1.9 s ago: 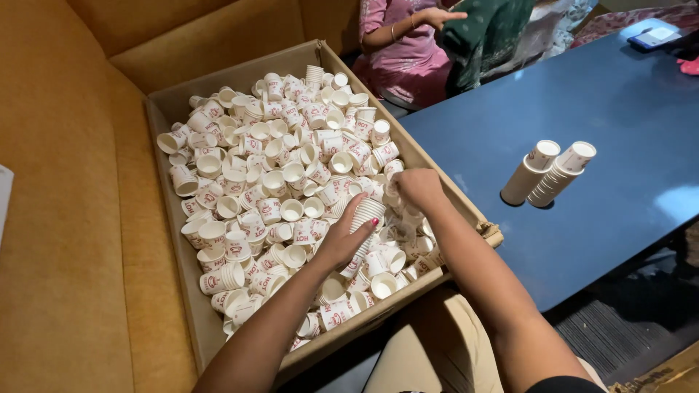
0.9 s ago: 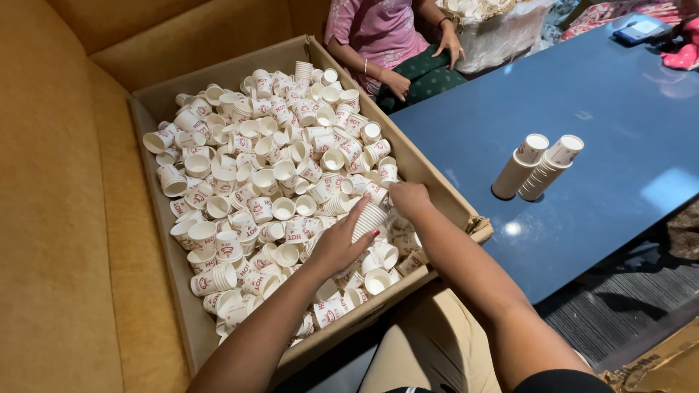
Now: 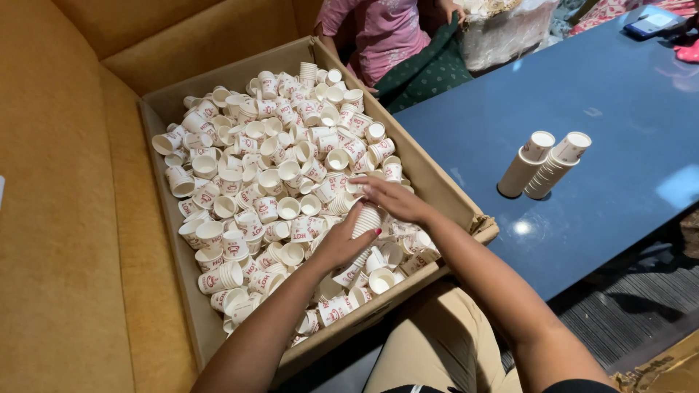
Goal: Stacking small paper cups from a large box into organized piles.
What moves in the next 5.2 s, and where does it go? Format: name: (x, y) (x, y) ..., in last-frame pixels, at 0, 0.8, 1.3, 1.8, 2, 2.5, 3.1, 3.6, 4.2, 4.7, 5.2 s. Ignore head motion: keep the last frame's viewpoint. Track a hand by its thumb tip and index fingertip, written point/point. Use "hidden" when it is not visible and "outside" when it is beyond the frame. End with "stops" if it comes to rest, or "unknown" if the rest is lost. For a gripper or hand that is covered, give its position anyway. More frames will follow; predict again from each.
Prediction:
tall stack of white paper cups: (359, 237) (367, 237) (364, 240) (380, 244) (379, 242) (378, 242) (364, 238) (373, 243) (373, 241) (376, 247) (570, 207)
left hand: (376, 232)/(360, 200) (382, 245)/(374, 204) (380, 242)/(366, 205) (389, 261)/(393, 218) (390, 260)/(392, 217) (389, 252)/(383, 212) (378, 235)/(367, 198) (384, 237)/(375, 203) (381, 234)/(371, 198) (365, 216)/(390, 233) (425, 283)/(422, 244)
right hand: (362, 193)/(348, 185) (387, 167)/(402, 172) (369, 207)/(380, 224) (404, 207)/(405, 201) (405, 205)/(401, 201) (398, 190)/(401, 167) (379, 206)/(362, 192) (410, 221)/(407, 219) (385, 190)/(386, 179) (371, 286)/(369, 206) (545, 213)/(549, 197)

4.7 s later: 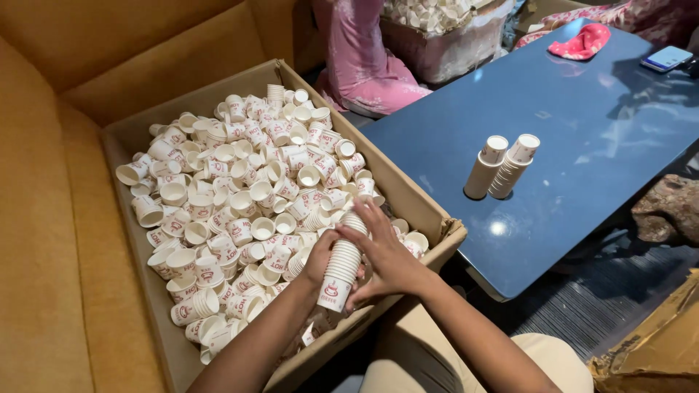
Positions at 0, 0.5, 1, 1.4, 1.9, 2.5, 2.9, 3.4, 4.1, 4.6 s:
tall stack of white paper cups: (343, 262) (517, 207) (511, 187) (508, 179) stops
short stack of white paper cups: hidden hidden hidden hidden hidden (334, 207) (318, 222) (327, 238) (333, 237) (334, 238)
left hand: (339, 231)/(365, 245) (400, 292)/(395, 253) (398, 321)/(401, 268) (396, 324)/(402, 268) (396, 318)/(395, 269) (397, 319)/(390, 281) (335, 231)/(309, 205) (344, 242)/(325, 227) stops
right hand: (346, 300)/(339, 222) (504, 213)/(508, 198) (482, 205)/(510, 202) (478, 202)/(528, 198) (394, 215)/(403, 202) (335, 212)/(332, 208) (314, 219)/(310, 205) (366, 231)/(366, 222) (371, 204)/(371, 203) (354, 221)/(360, 207)

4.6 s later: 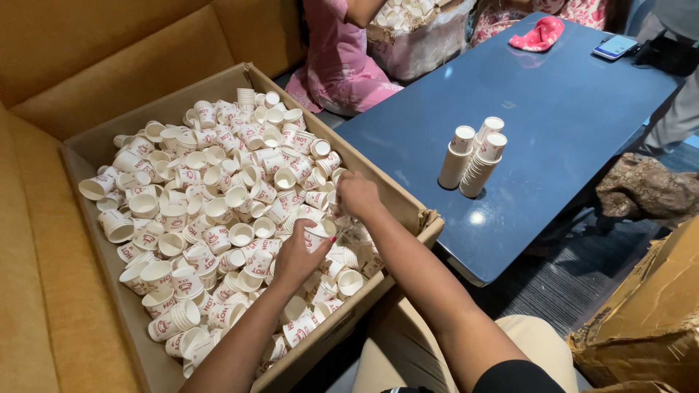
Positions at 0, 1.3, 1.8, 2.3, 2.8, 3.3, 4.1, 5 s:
left hand: (330, 241)/(311, 225) (327, 238)/(312, 229) (332, 244)/(317, 230) (327, 237)/(306, 217) (320, 231)/(309, 234) (331, 246)/(319, 239) (330, 241)/(310, 223) (324, 238)/(311, 236)
right hand: (337, 218)/(341, 204) (353, 221)/(351, 211) (359, 215)/(357, 209) (321, 197)/(332, 181) (333, 213)/(333, 207) (359, 222)/(358, 210) (330, 223)/(343, 190) (326, 272)/(328, 262)

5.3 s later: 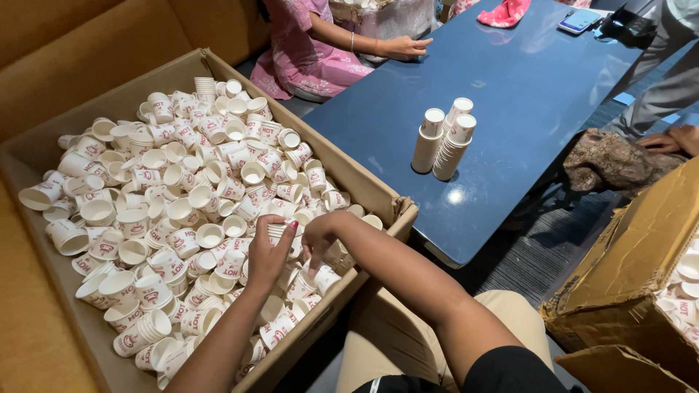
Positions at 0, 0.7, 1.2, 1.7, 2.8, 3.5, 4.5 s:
left hand: (293, 227)/(281, 223) (298, 230)/(284, 222) (293, 227)/(278, 214) (297, 221)/(289, 221) (300, 217)/(290, 216) (305, 221)/(294, 220) (310, 226)/(294, 220)
right hand: (311, 273)/(312, 260) (293, 210)/(288, 211) (275, 229)/(273, 224) (324, 224)/(332, 215) (339, 231)/(350, 214) (344, 227)/(351, 210) (305, 221)/(301, 211)

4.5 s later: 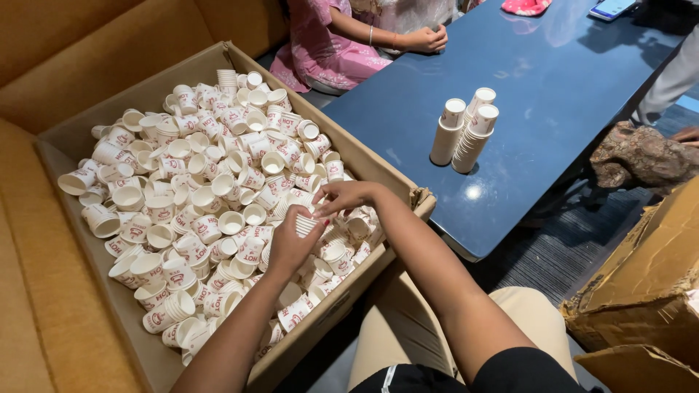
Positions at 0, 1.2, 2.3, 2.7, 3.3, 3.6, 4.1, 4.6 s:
short stack of white paper cups: (304, 228) (300, 229) (298, 227) (306, 240) (320, 253) (326, 261) (326, 258) (307, 232)
left hand: (324, 223)/(308, 217) (318, 227)/(294, 211) (311, 218)/(306, 211) (323, 232)/(302, 213) (339, 255)/(317, 237) (341, 269)/(327, 251) (341, 265)/(327, 245) (318, 227)/(306, 216)
right hand: (319, 218)/(316, 207) (306, 196)/(299, 184) (330, 232)/(325, 208) (298, 203)/(289, 192) (327, 233)/(325, 222) (331, 238)/(330, 233) (324, 223)/(334, 218) (298, 199)/(317, 224)

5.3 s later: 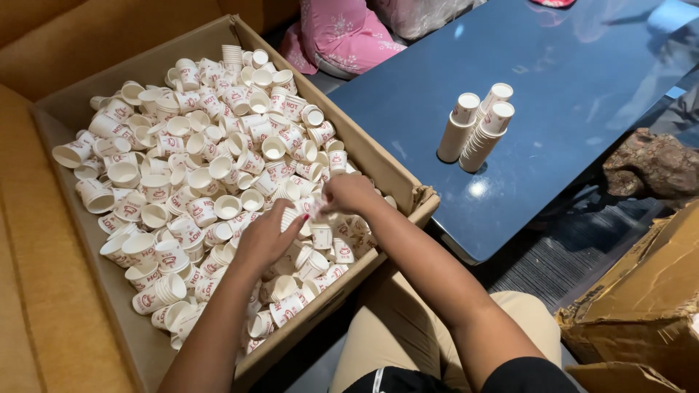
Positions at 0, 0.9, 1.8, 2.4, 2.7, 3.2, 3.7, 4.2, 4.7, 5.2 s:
short stack of white paper cups: (288, 223) (275, 220) (272, 219) (272, 216) (271, 213) (274, 213) (284, 215) (331, 202) (318, 225) (282, 232)
left hand: (303, 218)/(288, 204) (288, 211)/(276, 200) (289, 207)/(264, 182) (287, 205)/(272, 189) (290, 203)/(254, 171) (291, 208)/(274, 189) (303, 217)/(281, 172) (350, 213)/(341, 127) (337, 234)/(339, 158) (300, 240)/(299, 180)
right hand: (322, 218)/(332, 205) (320, 242)/(324, 227) (280, 183)/(292, 189) (321, 248)/(321, 239) (297, 153)/(304, 167) (291, 165)/(295, 177) (321, 200)/(317, 185) (308, 195)/(309, 188) (312, 185)/(313, 176) (327, 173)/(317, 165)

